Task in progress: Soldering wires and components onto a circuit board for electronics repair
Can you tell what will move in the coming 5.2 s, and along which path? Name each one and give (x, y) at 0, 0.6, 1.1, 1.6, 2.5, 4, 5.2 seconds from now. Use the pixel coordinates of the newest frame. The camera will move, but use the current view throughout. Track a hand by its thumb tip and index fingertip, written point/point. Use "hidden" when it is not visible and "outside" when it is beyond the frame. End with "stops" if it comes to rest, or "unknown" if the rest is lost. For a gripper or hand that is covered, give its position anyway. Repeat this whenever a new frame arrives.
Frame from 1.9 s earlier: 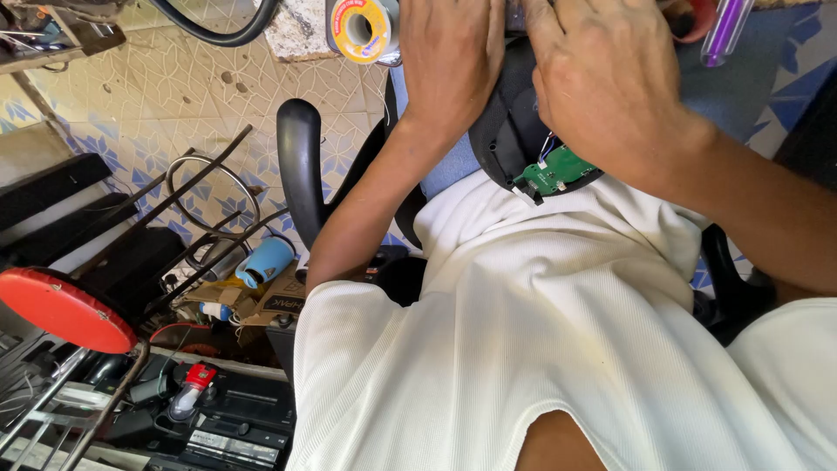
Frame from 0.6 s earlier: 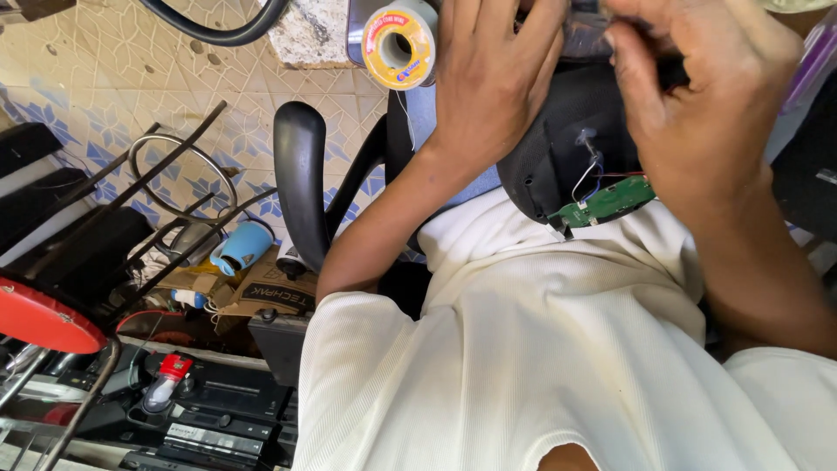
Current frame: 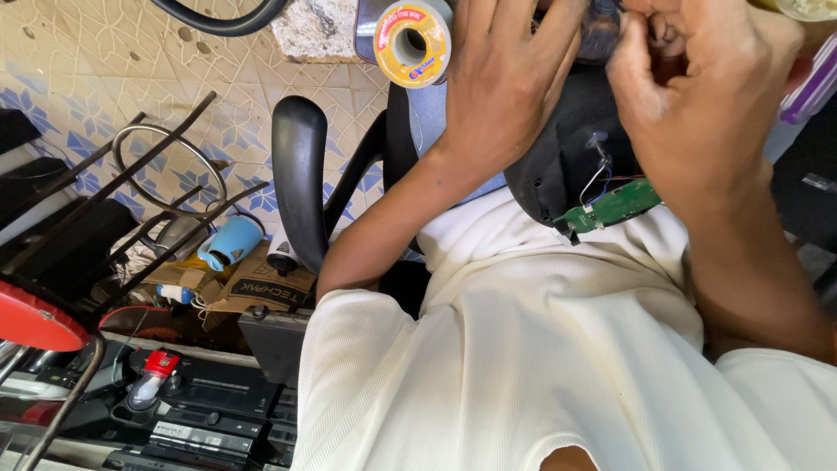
left hand: (565, 9)/(574, 1) (572, 7)/outside (571, 16)/outside (573, 16)/outside (569, 18)/(575, 9) (566, 14)/(565, 22) (564, 13)/(571, 12)
right hand: (639, 25)/(638, 8) (633, 17)/(630, 11) (633, 17)/(639, 17) (634, 20)/(645, 26) (635, 13)/(648, 25) (645, 0)/(665, 37) (641, 6)/(650, 27)

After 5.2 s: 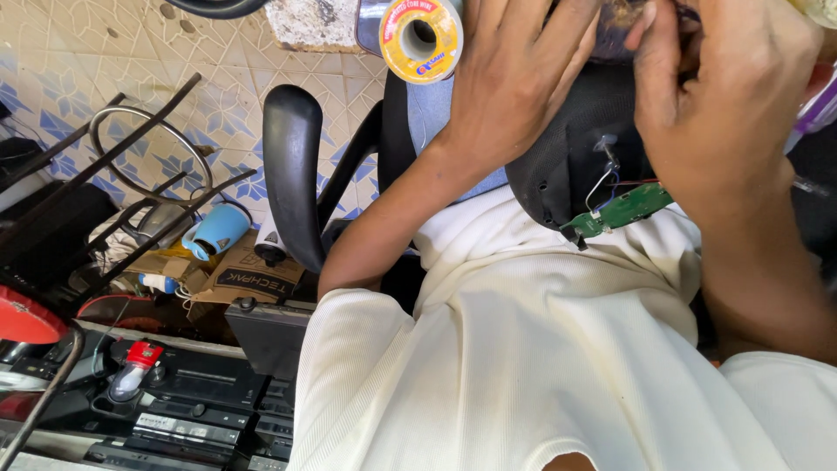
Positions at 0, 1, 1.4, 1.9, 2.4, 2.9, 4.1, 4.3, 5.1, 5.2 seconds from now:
left hand: (581, 10)/(588, 11) (582, 13)/(584, 24) (583, 13)/(586, 22) (584, 11)/(590, 17) (588, 11)/outside (590, 8)/(598, 5) (591, 6)/(599, 6) (592, 6)/(601, 3) (597, 21)/(596, 16) (596, 21)/(594, 22)
right hand: (658, 7)/(666, 29) (664, 4)/(687, 27) (658, 5)/(674, 37) outside/(674, 17) (654, 3)/(668, 6) (655, 0)/(668, 9) outside/(661, 5) outside/(671, 11) (637, 24)/(658, 29) (639, 18)/(658, 28)

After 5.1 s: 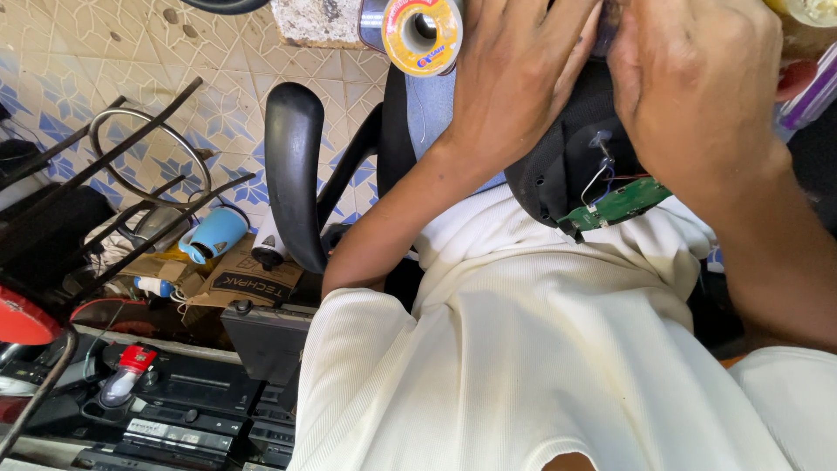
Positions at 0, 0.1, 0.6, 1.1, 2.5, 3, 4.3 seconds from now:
left hand: (589, 19)/(588, 15) (588, 19)/(586, 20) (591, 12)/(586, 15) (594, 7)/(595, 6) (601, 1)/outside (594, 2)/(596, 2) (588, 7)/(584, 27)
right hand: (628, 25)/(648, 29) (629, 19)/(647, 28) outside/(672, 25) (656, 3)/(676, 22) outside/(655, 0) outside/(678, 28) (643, 5)/(661, 25)

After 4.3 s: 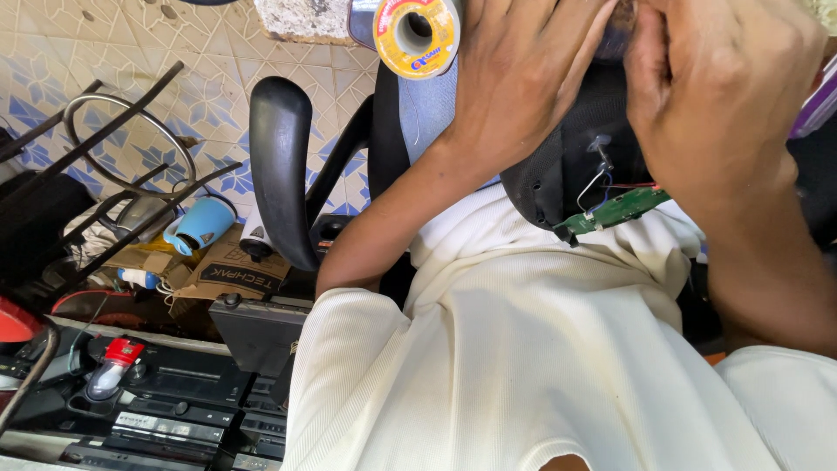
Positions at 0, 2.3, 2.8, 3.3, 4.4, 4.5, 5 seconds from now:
short black cable with metal USB connector: hidden hidden hidden (712, 254) outside outside outside
right hand: (650, 3)/(668, 25) (712, 28)/(737, 52) unknown

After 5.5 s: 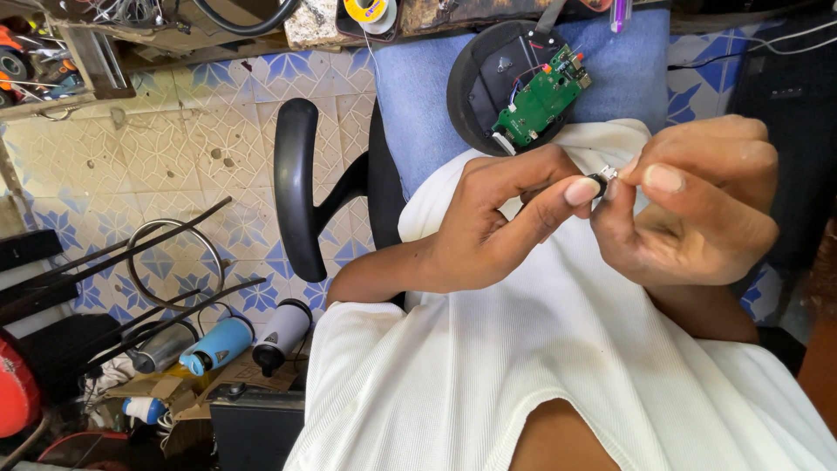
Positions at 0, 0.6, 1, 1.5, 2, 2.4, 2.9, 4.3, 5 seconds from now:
short black cable with metal USB connector: (596, 182) (602, 181) (607, 172) (612, 164) (614, 163) (605, 161) (605, 164) (607, 156) (596, 148)
left hand: (579, 191)/(586, 214) (594, 194)/(584, 224) (600, 195)/(589, 196) (623, 183)/(585, 176) (617, 183)/(590, 176) (592, 175)/(591, 197) (597, 176)/(581, 203) (598, 168)/(584, 196) (586, 151)/(570, 189)
right hand: (621, 165)/(662, 176) (623, 158)/(667, 161) (636, 165)/(629, 140) (640, 143)/(626, 147) (644, 142)/(627, 148) (637, 150)/(642, 140) (636, 143)/(630, 136) (641, 138)/(641, 138) (630, 134)/(625, 127)

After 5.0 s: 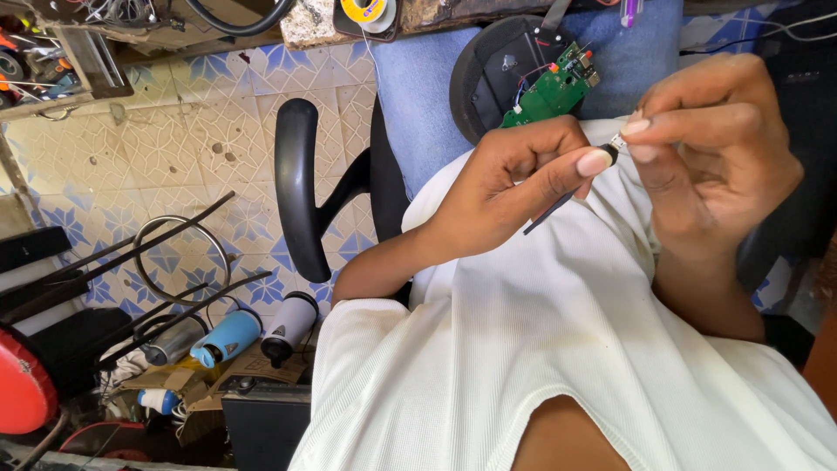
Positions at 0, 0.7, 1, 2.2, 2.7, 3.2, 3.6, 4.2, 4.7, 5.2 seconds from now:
short black cable with metal USB connector: (607, 153) (606, 149) (572, 69) (394, 60) (355, 107) (367, 102) (369, 104) (361, 98) (368, 94) (371, 97)
soldering iron: hidden hidden hidden hidden hidden (660, 101) (506, 121) (632, 143) (608, 118) (750, 117)
left hand: (597, 159)/(579, 196) (597, 154)/(577, 190) (562, 87)/(559, 118) (401, 73)/(400, 94) (362, 113)/(364, 128) (368, 108)/(376, 126) (369, 109)/(374, 125) (359, 104)/(368, 121) (367, 102)/(376, 118) (369, 103)/(377, 116)
right hand: (644, 137)/(638, 128) (658, 134)/(664, 130) (673, 110)/(688, 106) unknown

